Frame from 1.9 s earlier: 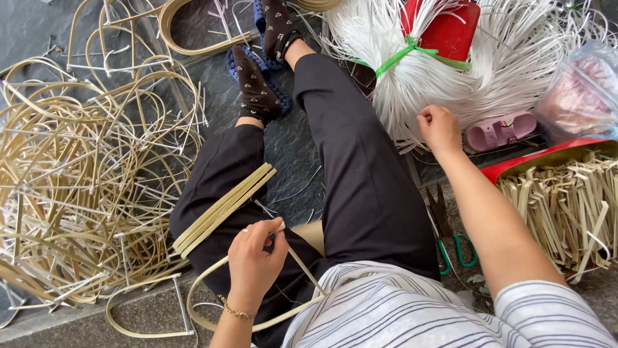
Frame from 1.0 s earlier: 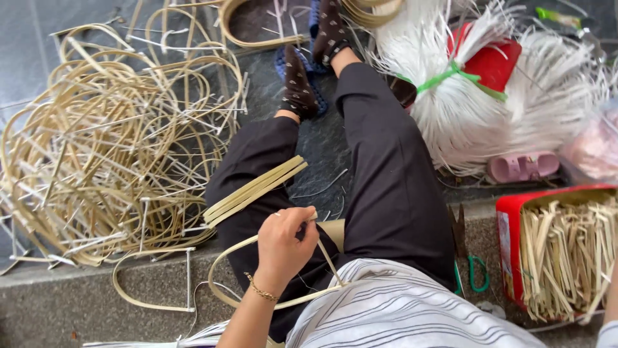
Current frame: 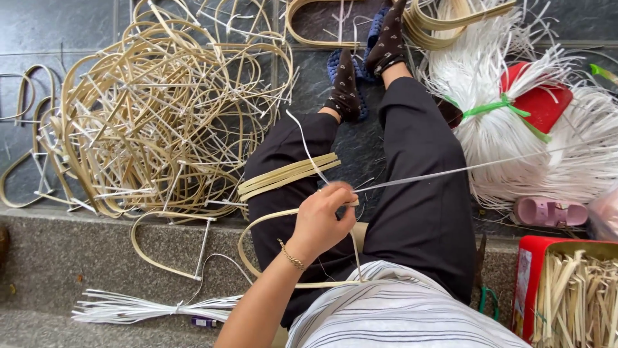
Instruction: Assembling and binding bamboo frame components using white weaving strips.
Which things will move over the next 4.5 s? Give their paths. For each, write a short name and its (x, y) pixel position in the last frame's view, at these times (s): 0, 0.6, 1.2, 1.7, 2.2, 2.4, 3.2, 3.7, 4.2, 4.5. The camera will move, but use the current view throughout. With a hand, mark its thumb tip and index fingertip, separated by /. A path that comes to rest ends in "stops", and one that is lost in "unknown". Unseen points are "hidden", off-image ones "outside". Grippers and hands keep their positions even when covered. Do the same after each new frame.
D-shaped bamboo frame with crossbar: (301, 247) (298, 243) (298, 244) (298, 245) (298, 244) (299, 245) (300, 251) (297, 251) (298, 258) (294, 258)
long white weaving strip: (425, 177) (377, 122) (375, 130) (343, 142) (360, 145) (354, 140) (367, 147) (361, 140) (342, 160) (340, 158)
left hand: (350, 209)/(350, 203) (349, 204)/(351, 196) (353, 209)/(354, 205) (352, 209)/(356, 197) (356, 210)/(360, 204) (363, 212)/(358, 204) (361, 219)/(356, 211) (348, 209)/(353, 200) (348, 230)/(349, 217) (339, 230)/(344, 220)

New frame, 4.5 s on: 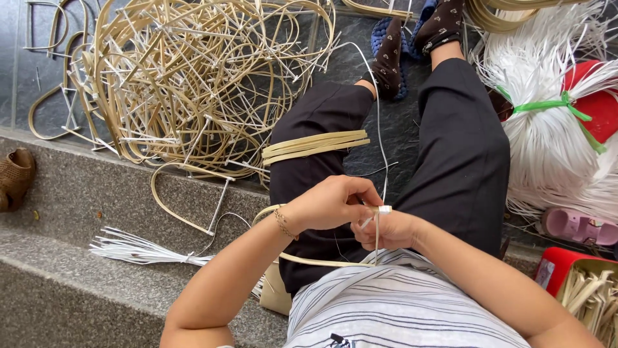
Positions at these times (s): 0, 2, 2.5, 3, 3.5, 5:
long white weaving strip: (380, 140) (485, 167) (443, 155) (439, 160) (470, 174) (434, 118)
left hand: (371, 215)/(377, 205) (368, 192)/(363, 188) (382, 203)/(372, 198) (374, 195)/(378, 187) (367, 199)/(370, 191) (348, 182)/(355, 180)
right hand: (361, 225)/(364, 227) (586, 175)/(571, 177) (393, 192)/(396, 208) (375, 232)/(379, 227) (409, 180)/(408, 197) (391, 168)/(372, 160)

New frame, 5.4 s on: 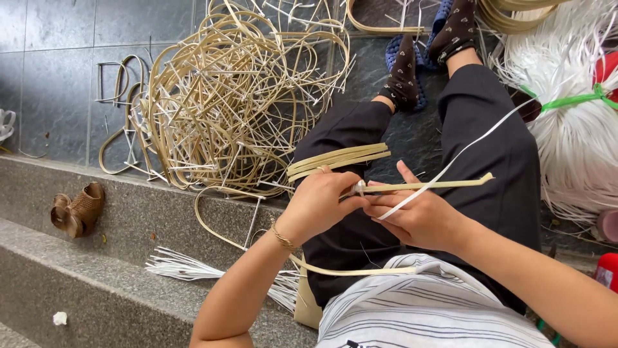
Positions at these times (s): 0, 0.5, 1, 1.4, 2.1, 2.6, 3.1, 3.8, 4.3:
D-shaped bamboo frame with crossbar: (352, 227) (335, 225) (344, 234) (352, 230) (354, 236) (353, 234) (348, 225) (352, 230) (337, 225)
long white weaving strip: (454, 160) (464, 197) (493, 164) (465, 220) (368, 197) (373, 188) (383, 204) (460, 203) (471, 211)
left hand: (364, 203)/(356, 191) (328, 177)/(320, 175) (356, 210)/(345, 204) (348, 189)/(341, 190) (362, 224)/(357, 216) (365, 218)/(361, 214) (365, 194)/(358, 195) (365, 196)/(373, 190) (335, 188)/(329, 185)
right hand: (379, 218)/(367, 212) (566, 208)/(560, 209) (369, 189)/(375, 195) (358, 222)/(349, 225) (371, 189)/(365, 196) (380, 179)/(375, 180) (390, 217)/(396, 220) (393, 244)/(373, 228) (533, 183)/(522, 168)

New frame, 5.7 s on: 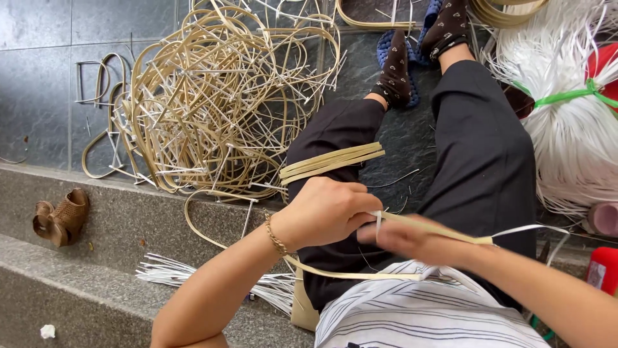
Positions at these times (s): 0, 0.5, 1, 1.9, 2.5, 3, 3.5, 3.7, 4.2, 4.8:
D-shaped bamboo frame with crossbar: (355, 241) (353, 234) (353, 239) (350, 238) (344, 247) (345, 243) (346, 243) (346, 244) (348, 242) (342, 239)
long white weaving strip: (512, 230) (491, 234) (492, 245) (387, 237) (508, 222) (400, 205) (411, 220) (390, 233) (394, 226) (403, 223)
left hand: (371, 218)/(375, 211) (370, 209)/(362, 204) (374, 217)/(370, 217) (376, 213)/(372, 211) (380, 233)/(362, 233) (381, 224)/(364, 225) (369, 212)/(358, 217) (380, 232)/(369, 232) (390, 242)/(384, 224) (375, 215)/(364, 222)
right hand: (381, 237)/(381, 243) (391, 252)/(384, 252) (391, 266)/(374, 257) (402, 265)/(393, 262) (403, 215)/(410, 223) (413, 204)/(405, 200) (416, 224)/(412, 222) (390, 246)/(384, 250) (400, 235)/(398, 231) (409, 236)/(413, 235)

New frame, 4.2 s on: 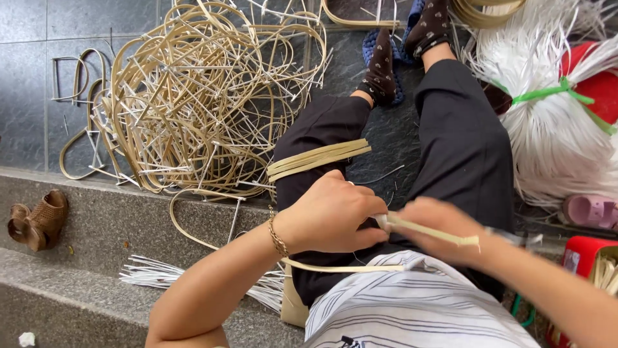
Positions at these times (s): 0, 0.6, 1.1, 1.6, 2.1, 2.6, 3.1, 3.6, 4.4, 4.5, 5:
D-shaped bamboo frame with crossbar: (340, 240) (334, 237) (333, 236) (333, 231) (334, 231) (335, 234) (333, 235) (329, 236) (330, 237) (328, 234) (327, 232)
long white weaving strip: (384, 223) (394, 220) (387, 220) (487, 225) (482, 237) (489, 231) (469, 207) (510, 188) (390, 200) (397, 213) (386, 227)
left hand: (382, 239)/(375, 221) (367, 212)/(355, 220) (370, 209)/(357, 214) (375, 212)/(358, 212) (374, 216)/(367, 215) (377, 227)/(376, 225) (385, 246)/(379, 232) (371, 220)/(363, 221) (383, 237)/(373, 230) (373, 223)/(361, 221) (376, 219)/(364, 218)
right hand: (390, 232)/(388, 228) (400, 233)/(403, 232) (408, 245)/(398, 233) (411, 267)/(394, 252) (397, 260)/(385, 255) (392, 250)/(380, 250) (393, 242)/(391, 244) (400, 215)/(405, 219) (396, 193)/(396, 196) (406, 220)/(404, 218) (403, 250)/(396, 241)

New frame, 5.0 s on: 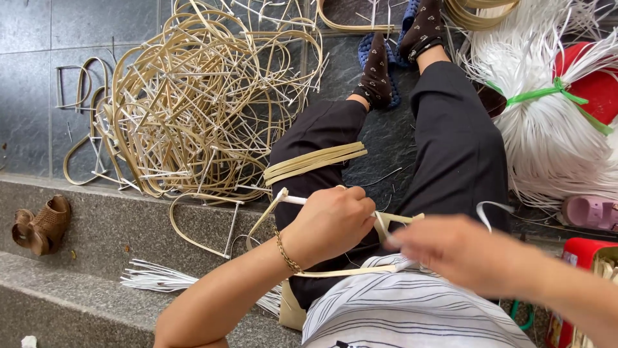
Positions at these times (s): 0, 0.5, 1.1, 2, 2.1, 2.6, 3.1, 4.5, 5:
D-shaped bamboo frame with crossbar: (324, 234) (324, 236) (323, 239) (322, 235) (322, 234) (323, 233) (325, 234) (319, 232) (295, 213)
long white weaving strip: (383, 228) (385, 238) (394, 219) (396, 214) (386, 234) (389, 238) (392, 233) (391, 197) (296, 130)
left hand: (373, 221)/(362, 220) (380, 225)/(379, 222) (378, 238)/(368, 238) (381, 231)/(366, 230) (379, 224)/(366, 224) (384, 229)/(377, 227) (387, 239)/(382, 235) (384, 216)/(385, 204) (313, 149)/(317, 144)
right hand: (400, 251)/(394, 243) (402, 263)/(395, 259) (401, 224)/(408, 234) (409, 217)/(411, 222) (406, 271)/(394, 264) (398, 267)/(391, 268) (393, 243)/(388, 249) (398, 195)/(396, 188) (368, 256)/(355, 234)

